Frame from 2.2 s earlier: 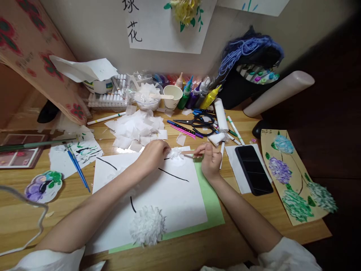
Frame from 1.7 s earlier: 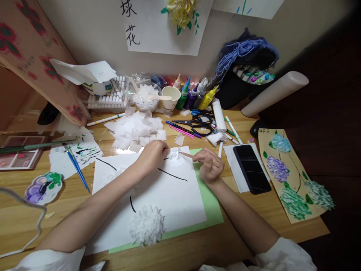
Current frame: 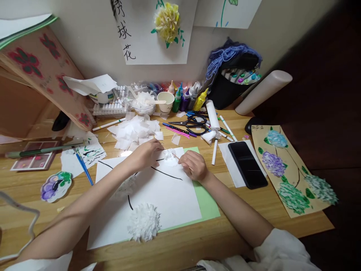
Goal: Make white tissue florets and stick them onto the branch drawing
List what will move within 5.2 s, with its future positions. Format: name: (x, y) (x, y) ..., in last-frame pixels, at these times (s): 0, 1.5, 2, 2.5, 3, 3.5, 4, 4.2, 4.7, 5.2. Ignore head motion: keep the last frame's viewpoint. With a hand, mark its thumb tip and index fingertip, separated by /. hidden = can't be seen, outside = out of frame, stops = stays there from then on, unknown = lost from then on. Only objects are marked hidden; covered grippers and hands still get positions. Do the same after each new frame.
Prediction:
thin wooden stick: (179, 159) (181, 156) (174, 153) (186, 148) (192, 149) (194, 149) (188, 154) (188, 154) (186, 156) (184, 156)
white tissue piece: (176, 139) (176, 139) (176, 139) (176, 139) (175, 141) (179, 155) (177, 154) (175, 154) (173, 158) (172, 158)
left hand: (158, 164)/(165, 151) (155, 161)/(165, 155) (155, 160)/(164, 155) (157, 158)/(163, 151) (172, 136)/(171, 137) (173, 152)/(172, 153) (173, 152)/(172, 151) (167, 148)/(167, 148) (155, 157)/(158, 156) (155, 156)/(158, 157)
right hand: (182, 165)/(179, 168) (188, 151)/(181, 160) (175, 144)/(174, 154) (201, 141)/(192, 147) (209, 138)/(203, 141) (212, 137)/(202, 145) (202, 142)/(192, 150) (200, 144)/(190, 152) (198, 150)/(188, 157) (197, 148)/(187, 156)

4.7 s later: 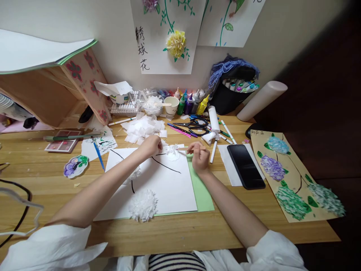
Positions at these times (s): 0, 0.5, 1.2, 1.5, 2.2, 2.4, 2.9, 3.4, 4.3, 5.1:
thin wooden stick: (185, 149) (183, 149) (184, 149) (182, 150) (185, 150) (186, 150) (183, 149) (192, 145) (192, 146) (188, 150)
white tissue piece: hidden hidden hidden hidden hidden hidden hidden hidden (162, 140) (178, 162)
left hand: (158, 150)/(162, 151) (158, 150)/(162, 151) (158, 149)/(161, 151) (158, 150)/(161, 151) (158, 149)/(161, 152) (157, 149)/(161, 151) (158, 150)/(161, 152) (159, 140)/(160, 139) (161, 139)/(161, 139) (177, 159)/(177, 160)
right hand: (196, 144)/(187, 151) (195, 142)/(187, 150) (194, 145)/(187, 151) (188, 148)/(184, 155) (195, 143)/(188, 150) (198, 139)/(190, 147) (193, 142)/(186, 149) (210, 137)/(200, 143) (211, 137)/(201, 143) (205, 141)/(195, 148)

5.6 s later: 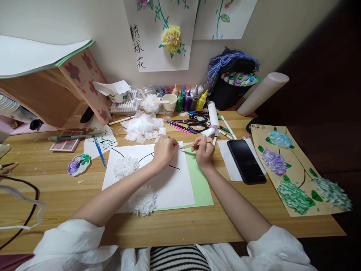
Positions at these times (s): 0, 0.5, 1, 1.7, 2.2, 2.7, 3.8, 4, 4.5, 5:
thin wooden stick: (188, 145) (186, 145) (184, 147) (184, 147) (184, 146) (181, 146) (173, 150) (173, 148) (174, 146) (178, 148)
white tissue piece: hidden hidden hidden hidden hidden (160, 140) (155, 139) (162, 152) (167, 150) (167, 150)
left hand: (176, 145)/(177, 146) (175, 145)/(175, 146) (150, 151)/(151, 149) (150, 151)/(151, 150) (150, 151)/(152, 150) (149, 151)/(152, 151) (153, 142)/(150, 144) (158, 152)/(156, 152) (162, 149)/(165, 149) (162, 150)/(163, 149)
right hand: (204, 137)/(194, 144) (198, 138)/(190, 146) (193, 139)/(187, 148) (194, 140)/(186, 148) (195, 138)/(187, 145) (188, 137)/(184, 145) (185, 145)/(179, 151) (183, 144)/(177, 150) (186, 142)/(180, 148) (192, 146)/(183, 151)

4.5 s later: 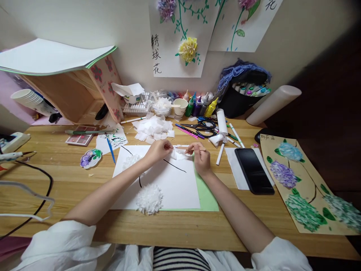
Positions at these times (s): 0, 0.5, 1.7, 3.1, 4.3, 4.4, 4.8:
right hand: (196, 146)/(189, 151) (202, 149)/(192, 154) (197, 151)/(189, 156) (189, 150)/(184, 155) (187, 151)/(182, 155) (187, 150)/(182, 155) (190, 148)/(185, 155)

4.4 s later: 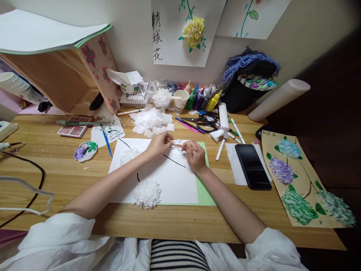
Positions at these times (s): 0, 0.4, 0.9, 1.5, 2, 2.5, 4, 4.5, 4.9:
white tissue piece: hidden hidden hidden hidden (153, 121) (175, 156) (173, 146) stops
left hand: (173, 143)/(173, 140) (171, 141)/(172, 140) (167, 140)/(171, 140) (167, 140)/(172, 141) (152, 120)/(151, 122) (170, 150)/(169, 152) (170, 143)/(170, 145) (167, 143)/(167, 145) (163, 143)/(166, 145)
right hand: (188, 145)/(182, 150) (190, 143)/(184, 150) (191, 141)/(185, 148) (187, 146)/(181, 151) (202, 143)/(191, 147) (194, 144)/(185, 150) (191, 145)/(185, 150) (189, 145)/(184, 149) (189, 147)/(182, 152)

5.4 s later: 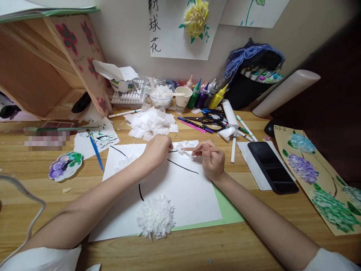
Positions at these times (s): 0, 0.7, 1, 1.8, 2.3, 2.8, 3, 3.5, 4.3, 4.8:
thin wooden stick: (190, 150) (189, 150) (188, 149) (194, 145) (198, 141) (201, 142) (201, 143) (201, 148) (194, 147) (192, 151)
white tissue piece: hidden hidden hidden hidden hidden (168, 123) (166, 132) (184, 152) (181, 147) (179, 150)
left hand: (166, 147)/(171, 150) (166, 147)/(171, 150) (166, 148)/(171, 150) (166, 147)/(170, 149) (167, 132)/(164, 130) (164, 127)/(164, 129) (163, 129)/(162, 131) (181, 146)/(178, 150) (177, 149)/(176, 151) (175, 145)/(176, 147)
right hand: (204, 144)/(195, 152) (202, 147)/(194, 154) (198, 144)/(191, 154) (211, 141)/(200, 148) (222, 134)/(209, 142) (223, 135)/(210, 143) (223, 135)/(209, 143) (224, 137)/(210, 146) (213, 137)/(202, 144) (206, 144)/(197, 152)

